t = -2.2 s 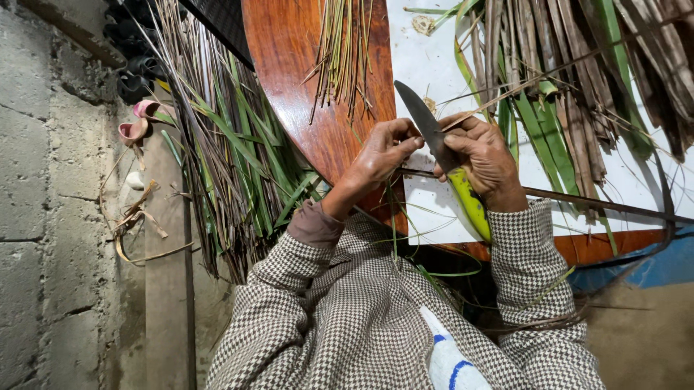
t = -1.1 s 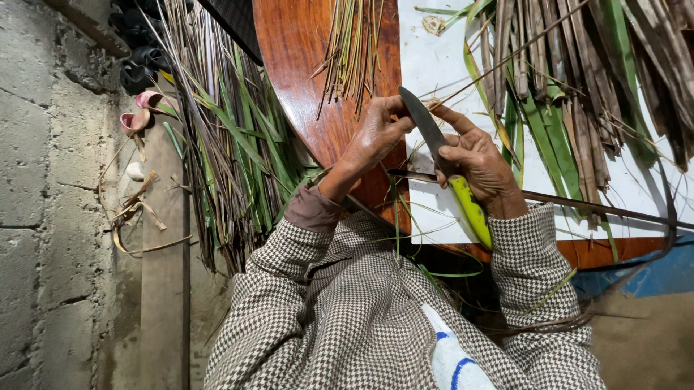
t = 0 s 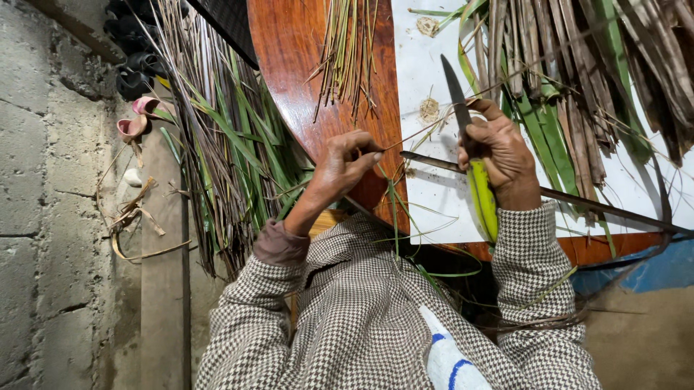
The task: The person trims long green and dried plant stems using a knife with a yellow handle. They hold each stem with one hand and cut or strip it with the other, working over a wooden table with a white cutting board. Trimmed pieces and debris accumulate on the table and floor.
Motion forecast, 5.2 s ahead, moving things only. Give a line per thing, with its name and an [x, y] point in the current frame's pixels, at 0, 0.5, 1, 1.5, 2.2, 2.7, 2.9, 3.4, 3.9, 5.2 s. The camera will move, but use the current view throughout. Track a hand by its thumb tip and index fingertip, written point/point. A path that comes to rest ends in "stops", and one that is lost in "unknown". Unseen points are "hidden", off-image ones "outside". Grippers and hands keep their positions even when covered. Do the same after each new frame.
knife with yellow handle: [472, 149] [468, 151] [458, 157] [452, 166] [454, 164] [453, 163] [453, 162] [463, 156] [473, 153] [451, 168]
long thin brown palm stem: [501, 83] [479, 96] [489, 92] [406, 62] [475, 91] [476, 98] [479, 103] [470, 112] [449, 124] [408, 80]
left hand: [380, 155]/[380, 155] [363, 151]/[364, 142] [431, 116]/[428, 114] [385, 77]/[386, 55] [416, 123]/[425, 86] [424, 130]/[422, 128] [428, 133]/[424, 134] [400, 146]/[405, 151] [373, 158]/[374, 161] [398, 84]/[394, 88]
right hand: [468, 128]/[469, 106] [461, 127]/[462, 105] [450, 133]/[452, 107] [443, 144]/[444, 125] [447, 141]/[443, 111] [447, 141]/[444, 116] [447, 141]/[444, 121] [456, 134]/[454, 122] [468, 130]/[468, 118] [440, 145]/[438, 127]

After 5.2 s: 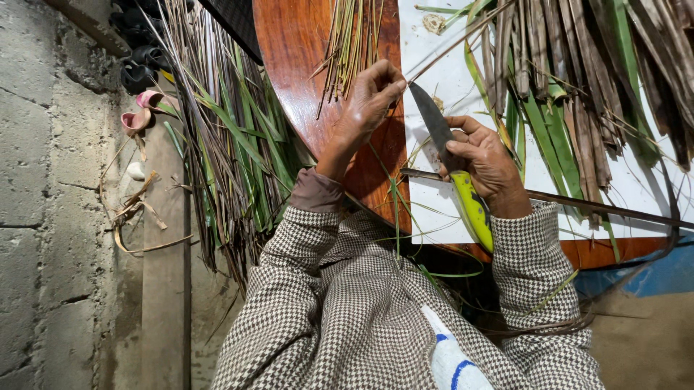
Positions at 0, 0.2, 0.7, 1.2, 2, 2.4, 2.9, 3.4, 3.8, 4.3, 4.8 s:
knife with yellow handle: [455, 167] [455, 166] [455, 166] [460, 164] [476, 152] [480, 151] [457, 161] [457, 162] [459, 168] [458, 168] [463, 161]
long thin brown palm stem: [414, 78] [414, 77] [427, 86] [472, 110] [453, 121] [439, 123] [455, 114] [455, 113] [405, 81] [425, 92] [444, 127]
left hand: [404, 81]/[399, 86] [405, 81]/[400, 89] [414, 98]/[415, 101] [437, 128]/[437, 129] [387, 152]/[384, 155] [377, 149]/[374, 151] [441, 125]/[441, 124] [439, 118]/[440, 114] [397, 87]/[401, 86] [415, 103]/[417, 101] [432, 132]/[432, 132]
right hand: [444, 144]/[443, 125] [445, 144]/[443, 125] [448, 145]/[442, 120] [451, 141]/[446, 118] [475, 129]/[476, 114] [477, 129]/[477, 113] [450, 139]/[448, 116] [451, 141]/[450, 113] [454, 143]/[451, 126] [451, 145]/[447, 125] [457, 140]/[453, 118]

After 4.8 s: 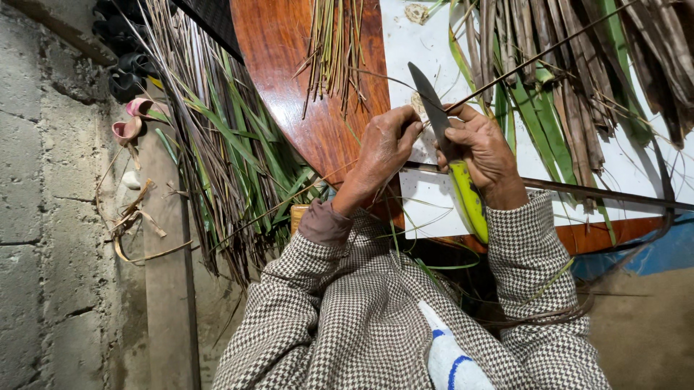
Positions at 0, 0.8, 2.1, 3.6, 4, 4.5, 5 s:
long thin brown palm stem: [432, 119] [411, 133] [383, 86] [415, 131] [409, 129] [390, 137] [431, 120]
left hand: [421, 124]/[421, 125] [372, 155]/[371, 155] [381, 82]/[382, 95] [403, 136]/[400, 145] [364, 155]/[360, 163] [339, 153]/[339, 153] [422, 119]/[429, 87]
right hand: [446, 132]/[441, 110] [459, 124]/[457, 110] [433, 142]/[434, 126] [451, 130]/[447, 113] [455, 129]/[452, 115] [454, 126]/[452, 113] [448, 126]/[449, 111]

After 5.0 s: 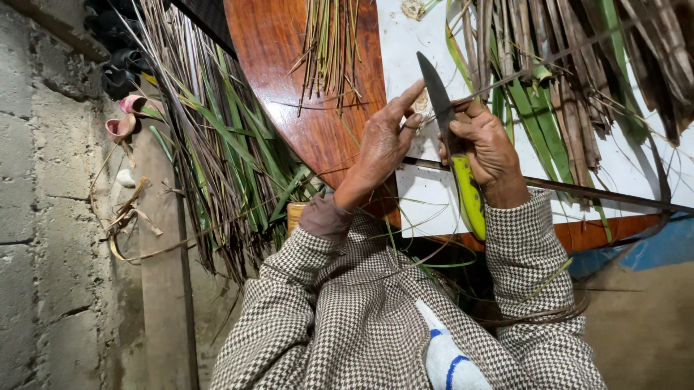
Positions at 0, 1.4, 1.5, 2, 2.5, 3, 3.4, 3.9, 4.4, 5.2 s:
knife with yellow handle: [454, 147] [463, 145] [464, 145] [469, 139] [449, 153] [451, 152] [463, 145] [469, 144] [460, 142] [457, 143]
long thin brown palm stem: [428, 117] [415, 128] [410, 130] [395, 127] [435, 109] [436, 114] [420, 122] [403, 134] [425, 119] [442, 106]
left hand: [419, 116]/[425, 84] [384, 152]/[387, 153] [368, 162]/[368, 159] [356, 155]/[356, 156] [428, 117]/[428, 113] [424, 122]/[422, 122] [403, 135]/[401, 139] [360, 163]/[356, 165] [397, 131]/[396, 124] [437, 108]/[437, 107]
right hand: [445, 123]/[446, 109] [459, 121]/[455, 110] [460, 121]/[457, 110] [465, 117]/[465, 102] [442, 132]/[435, 106] [444, 129]/[439, 111] [457, 122]/[459, 112] [463, 121]/[463, 107] [455, 115]/[458, 103] [454, 120]/[457, 103]

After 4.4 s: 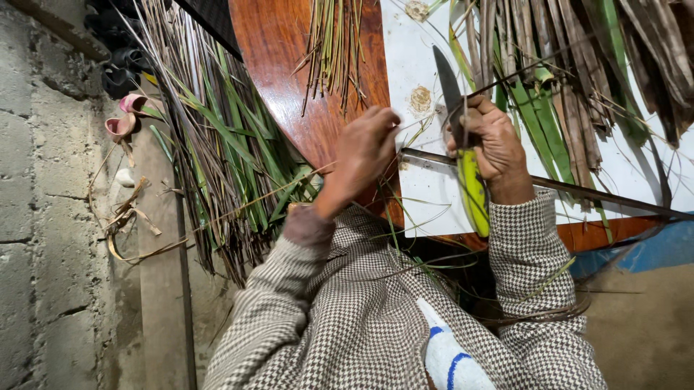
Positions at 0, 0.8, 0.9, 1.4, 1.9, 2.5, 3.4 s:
knife with yellow handle: [463, 143] [460, 144] [460, 145] [465, 147] [481, 140] [467, 147] [450, 155]
long thin brown palm stem: [428, 120] [445, 108] [446, 107] [430, 119] [415, 129] [418, 100] [444, 101]
left hand: [400, 132]/[399, 125] [440, 109]/[440, 109] [439, 111]/[438, 111] [418, 131]/[416, 135] [372, 151]/[369, 157] [390, 118]/[387, 120] [417, 121]/[413, 123]
right hand: [458, 116]/[461, 104] [457, 121]/[460, 104] [456, 122]/[458, 107] [458, 119]/[460, 105] [479, 111]/[479, 100] [464, 117]/[461, 103] [444, 132]/[438, 111]

